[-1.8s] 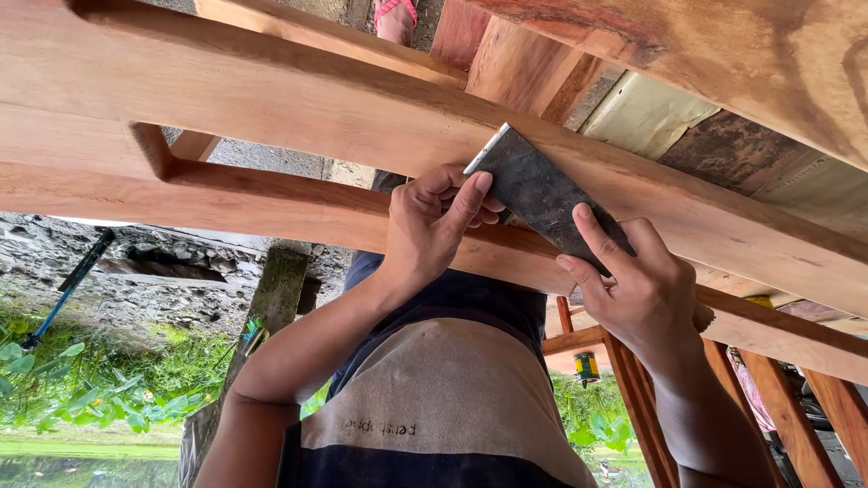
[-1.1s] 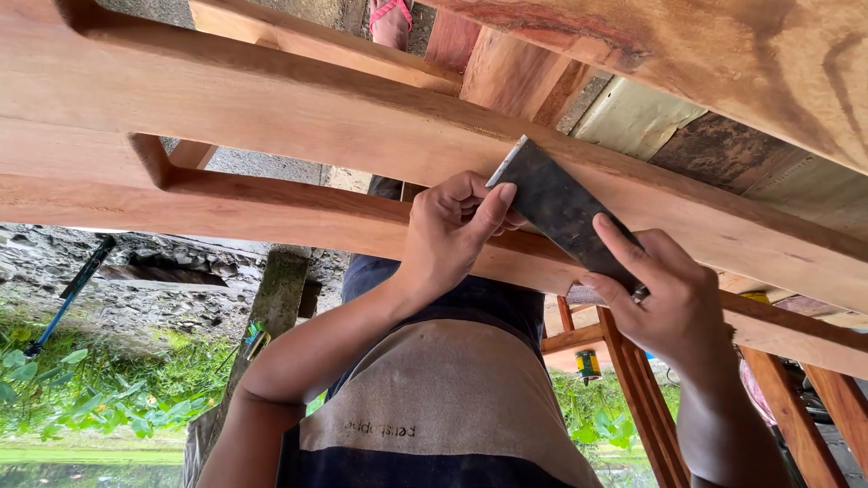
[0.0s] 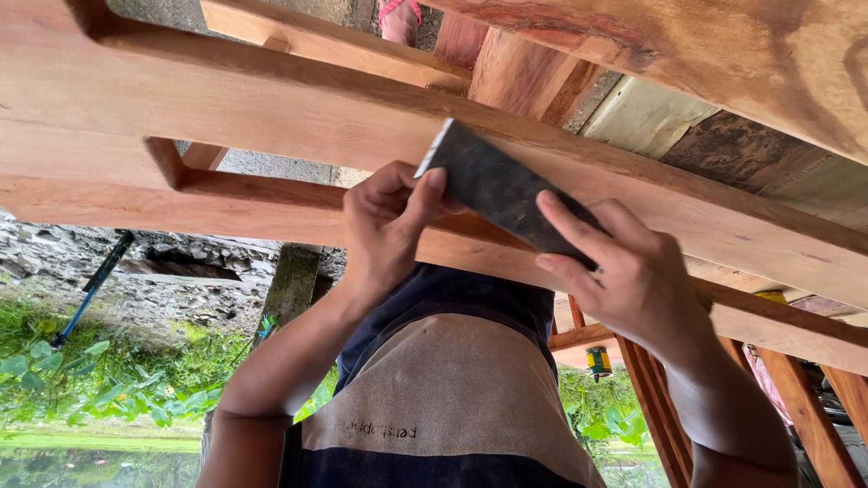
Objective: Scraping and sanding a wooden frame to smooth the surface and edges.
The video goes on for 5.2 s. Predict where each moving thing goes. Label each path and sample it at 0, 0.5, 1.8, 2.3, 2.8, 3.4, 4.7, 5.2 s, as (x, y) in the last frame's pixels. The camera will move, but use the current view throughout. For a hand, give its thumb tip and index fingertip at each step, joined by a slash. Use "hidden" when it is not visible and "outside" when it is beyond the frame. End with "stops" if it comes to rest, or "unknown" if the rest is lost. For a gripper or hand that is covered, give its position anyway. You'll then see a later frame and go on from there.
square-tipped machete with wooden handle: (545, 221) (599, 230) (782, 291) (775, 289) stops
folded reddish-brown sandpaper: (598, 291) (598, 291) (598, 291) (598, 291) (626, 283) hidden hidden hidden
left hand: (439, 180)/(441, 198) (508, 187)/(499, 213) (589, 218)/(605, 151) (290, 154)/(227, 62) (159, 123)/(58, 48) outside outside outside
right hand: (542, 259)/(548, 197) (607, 273)/(610, 210) (740, 293)/(812, 296) (645, 299)/(706, 308) (636, 309)/(640, 315) (385, 177)/(349, 167) (480, 167)/(485, 111) (536, 177)/(557, 176)

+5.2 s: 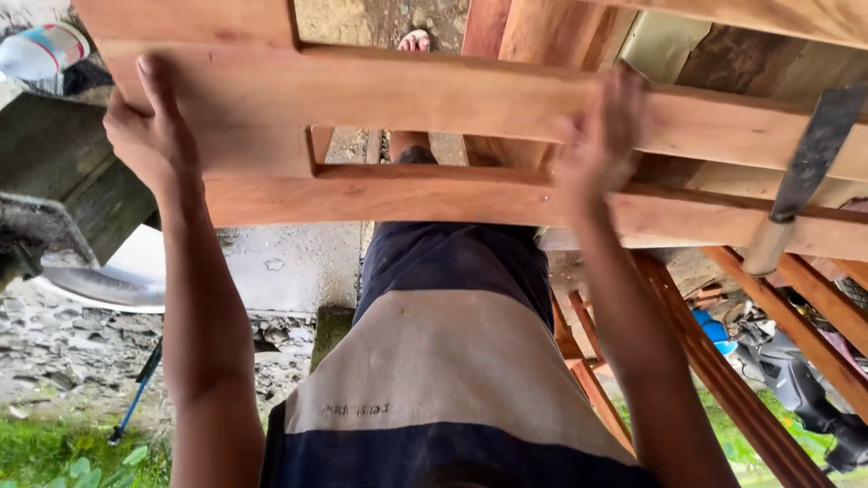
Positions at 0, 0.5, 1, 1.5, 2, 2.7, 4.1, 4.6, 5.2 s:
folded reddish-brown sandpaper: hidden hidden hidden (585, 113) (612, 217) (638, 318) (425, 219) (310, 49) (459, 99)
left hand: (142, 59)/(165, 90) (138, 60)/(163, 96) (138, 64)/(163, 99) (132, 63)/(159, 126) (149, 68)/(160, 102) (554, 124)/(589, 63) (182, 127)/(114, 71) (141, 38)/outside (145, 45)/outside
right hand: (584, 98)/(606, 78) (431, 103)/(460, 59) (413, 109)/(424, 66) (577, 109)/(591, 81) (475, 116)/(492, 81) (658, 337)/(641, 314) (422, 214)/(438, 209) (338, 51)/(303, 34) (331, 4)/outside

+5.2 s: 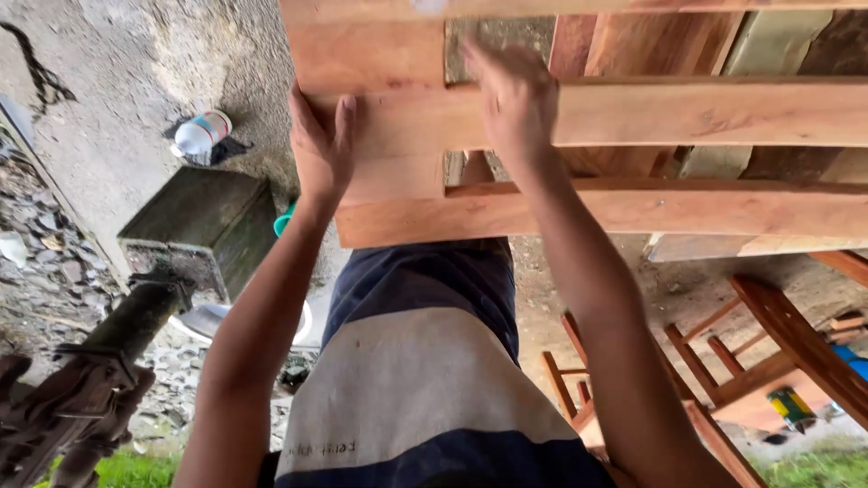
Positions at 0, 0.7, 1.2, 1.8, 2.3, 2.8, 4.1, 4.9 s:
square-tipped machete with wooden handle: outside outside outside outside (505, 206) (423, 171) (426, 152) (420, 139)
folded reddish-brown sandpaper: (583, 115) (717, 142) (758, 135) (758, 135) (758, 135) hidden hidden hidden
left hand: (346, 99)/(307, 73) (469, 107)/(451, 74) (502, 178)/(496, 129) (669, 151)/(713, 78) (403, 52)/(388, 7) outside outside outside
right hand: (487, 47)/(470, 26) (749, 134)/(782, 115) outside (836, 241)/outside (479, 253)/(510, 212) (404, 210)/(429, 175) (408, 200)/(434, 161) (400, 188)/(424, 149)

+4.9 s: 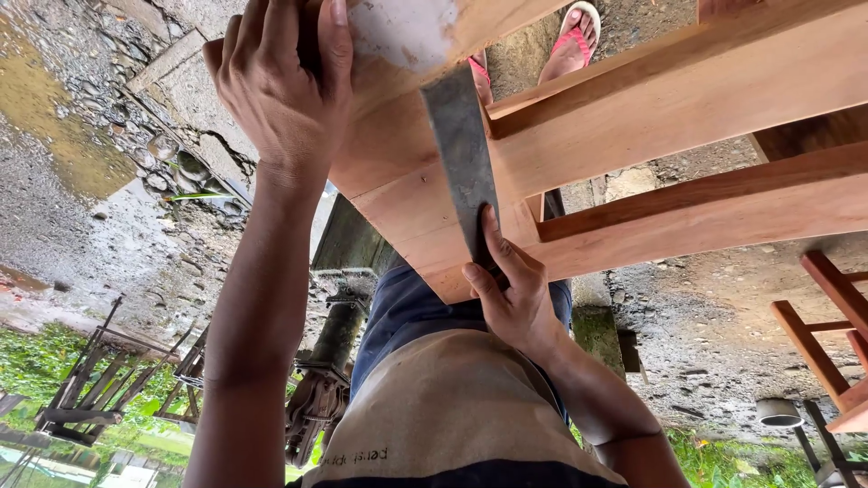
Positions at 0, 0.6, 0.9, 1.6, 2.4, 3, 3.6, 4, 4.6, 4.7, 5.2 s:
square-tipped machete with wooden handle: (476, 206) (489, 219) (487, 217) (482, 208) (502, 238) (498, 220) (495, 214) (488, 205) (587, 239) (564, 254) (569, 249)
left hand: outside/(315, 22) (334, 5)/(311, 31) (333, 6)/(310, 33) (336, 5)/(310, 36) (338, 4)/outside (335, 3)/(319, 18) (338, 4)/(319, 13) (339, 2)/(322, 13) (333, 17)/(310, 24) (332, 14)/(311, 43) (335, 27)/(307, 66)
right hand: (469, 267)/(486, 214) (486, 271)/(503, 228) (483, 270)/(500, 226) (477, 267)/(495, 216) (505, 304)/(519, 243) (505, 286)/(513, 225) (503, 282)/(510, 220) (491, 277)/(503, 216) (577, 307)/(597, 257) (563, 323)/(579, 269) (592, 329)/(591, 257)

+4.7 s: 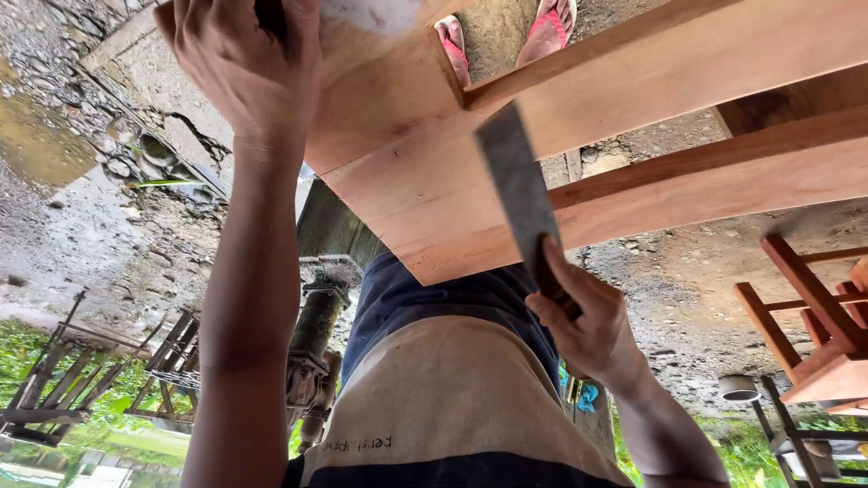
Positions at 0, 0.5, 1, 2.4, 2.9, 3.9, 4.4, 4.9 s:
square-tipped machete with wooden handle: (536, 230) (541, 225) (528, 220) (509, 230) (487, 219) (485, 243) (555, 223) (499, 211)
left hand: outside/(269, 4) outside/(267, 31) outside/(267, 38) outside/(258, 40) outside/(257, 36) outside/(260, 36) outside/(257, 43) outside/(265, 22)
right hand: (536, 299)/(551, 246) (563, 305)/(562, 232) (548, 294)/(549, 228) (519, 291)/(527, 240) (486, 278)/(500, 232) (498, 304)/(507, 248) (584, 300)/(568, 214) (510, 281)/(513, 217)

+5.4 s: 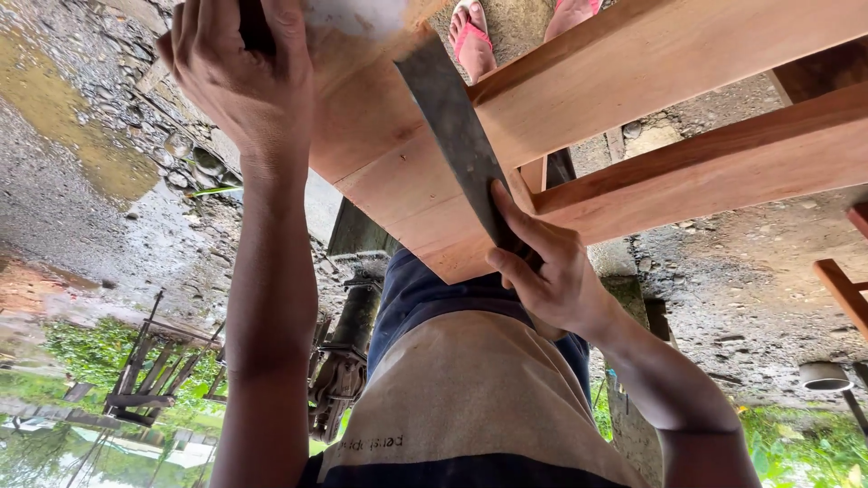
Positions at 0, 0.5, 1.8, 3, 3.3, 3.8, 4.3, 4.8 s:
square-tipped machete with wooden handle: (480, 179) (559, 289) (626, 314) (706, 368) (722, 358) (651, 346) (511, 358) (525, 350)
left hand: outside/(261, 14) (457, 145)/(447, 91) (405, 212)/(398, 213) (635, 85)/(642, 2) (530, 155)/(521, 93) (401, 231)/(385, 184) (301, 230)/(294, 216) (361, 206)/(365, 185)
right hand: (489, 258)/(496, 194) (559, 348)/(579, 300) (615, 373)/(636, 319) (675, 407)/(717, 359) (690, 385)/(750, 343) (617, 363)/(657, 327) (491, 366)/(519, 342) (492, 353)/(521, 328)

